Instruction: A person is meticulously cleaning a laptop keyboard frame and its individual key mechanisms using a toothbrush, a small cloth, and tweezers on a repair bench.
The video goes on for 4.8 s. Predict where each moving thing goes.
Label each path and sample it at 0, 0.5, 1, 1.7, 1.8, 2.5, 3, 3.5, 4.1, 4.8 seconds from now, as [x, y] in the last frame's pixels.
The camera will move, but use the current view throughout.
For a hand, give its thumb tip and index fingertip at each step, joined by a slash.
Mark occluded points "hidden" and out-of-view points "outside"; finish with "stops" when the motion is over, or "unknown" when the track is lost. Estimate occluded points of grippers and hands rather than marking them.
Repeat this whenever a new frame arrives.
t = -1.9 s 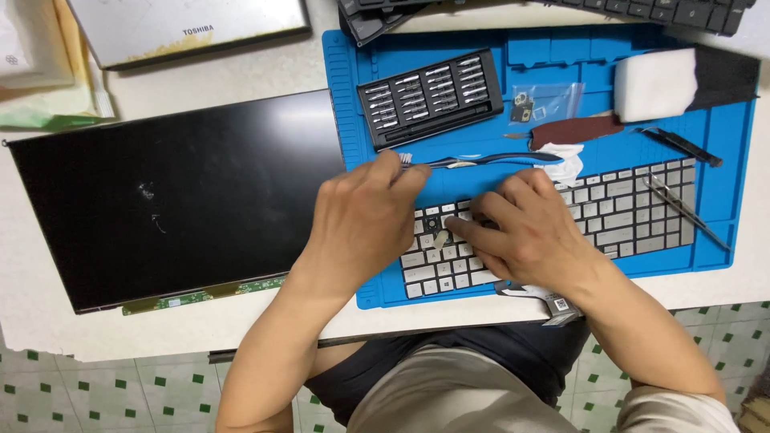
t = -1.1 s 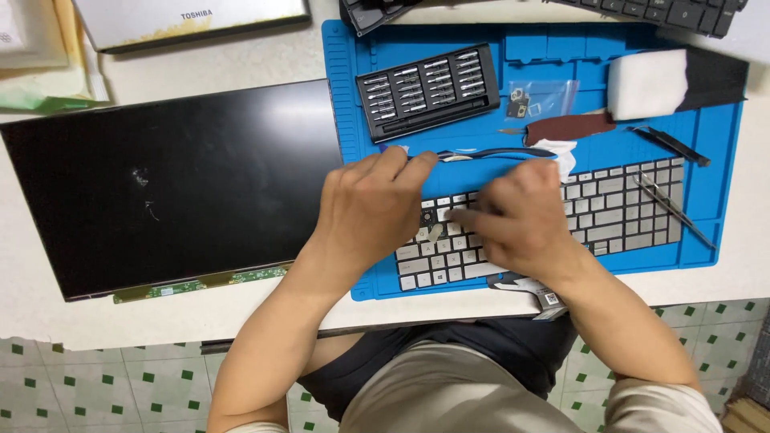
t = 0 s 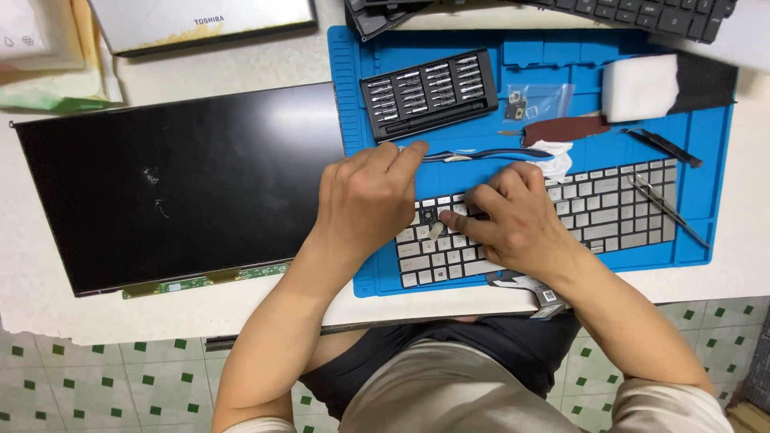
blue and white toothbrush: [472, 154] [472, 154] [472, 154] [472, 154] [472, 154] [473, 167] [501, 212] [502, 201] [501, 200] [705, 204]
left hand: [393, 161]/[421, 151] [393, 165]/[418, 151] [392, 166]/[418, 150] [391, 164]/[417, 149] [391, 161]/[417, 149] [346, 127]/[363, 108] [351, 127]/[371, 108] [356, 128]/[372, 110] [373, 151]/[390, 147] [360, 226]/[385, 217]
right hand: [459, 216]/[448, 224] [471, 214]/[452, 220] [458, 219]/[448, 220] [463, 218]/[451, 218] [461, 219]/[447, 220] [471, 162]/[477, 152] [506, 207]/[511, 212] [537, 213]/[513, 212] [537, 211]/[513, 216] [676, 202]/[690, 185]

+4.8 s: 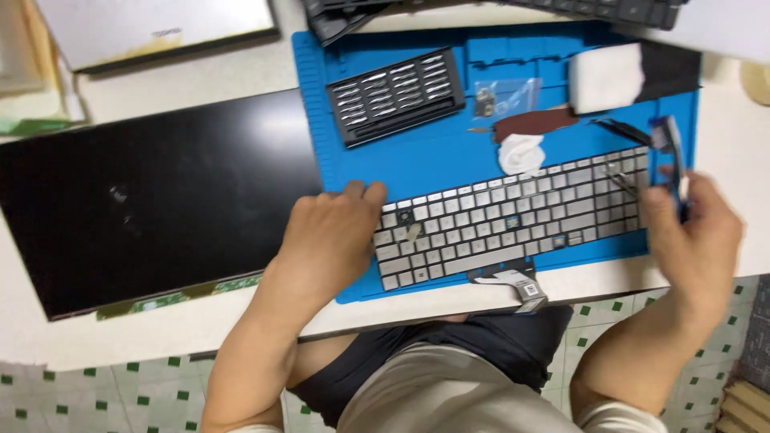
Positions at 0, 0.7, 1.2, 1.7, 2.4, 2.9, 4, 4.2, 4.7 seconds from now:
blue and white toothbrush: [679, 186] [732, 184] [481, 162] [497, 194] [476, 187] [472, 199] [474, 195] stops
curved metal tweezers: [635, 194] [704, 168] [585, 156] [459, 143] stops
left hand: [339, 230]/[364, 220] [361, 224]/[375, 191] [372, 227]/[380, 189] [368, 220]/[376, 191] [367, 216]/[373, 191] [365, 216]/[373, 194] [369, 217]/[371, 197] [370, 217]/[371, 197] [362, 199]/[379, 198]
right hand: [650, 186]/[663, 169] [708, 173]/[713, 169] [497, 148]/[484, 155] [495, 192]/[505, 191] [475, 189]/[480, 195] stops

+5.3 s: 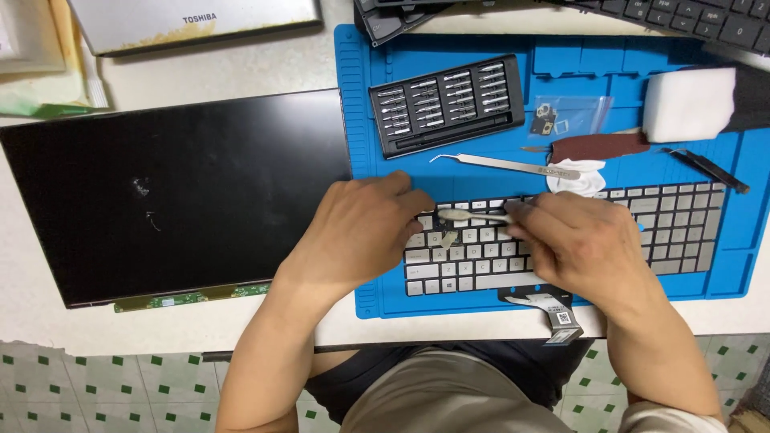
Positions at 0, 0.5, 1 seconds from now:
blue and white toothbrush: [516, 219] [518, 234] [715, 224]
right hand: [516, 224]/[514, 223] [516, 232]/[517, 229] [722, 228]/[720, 219]

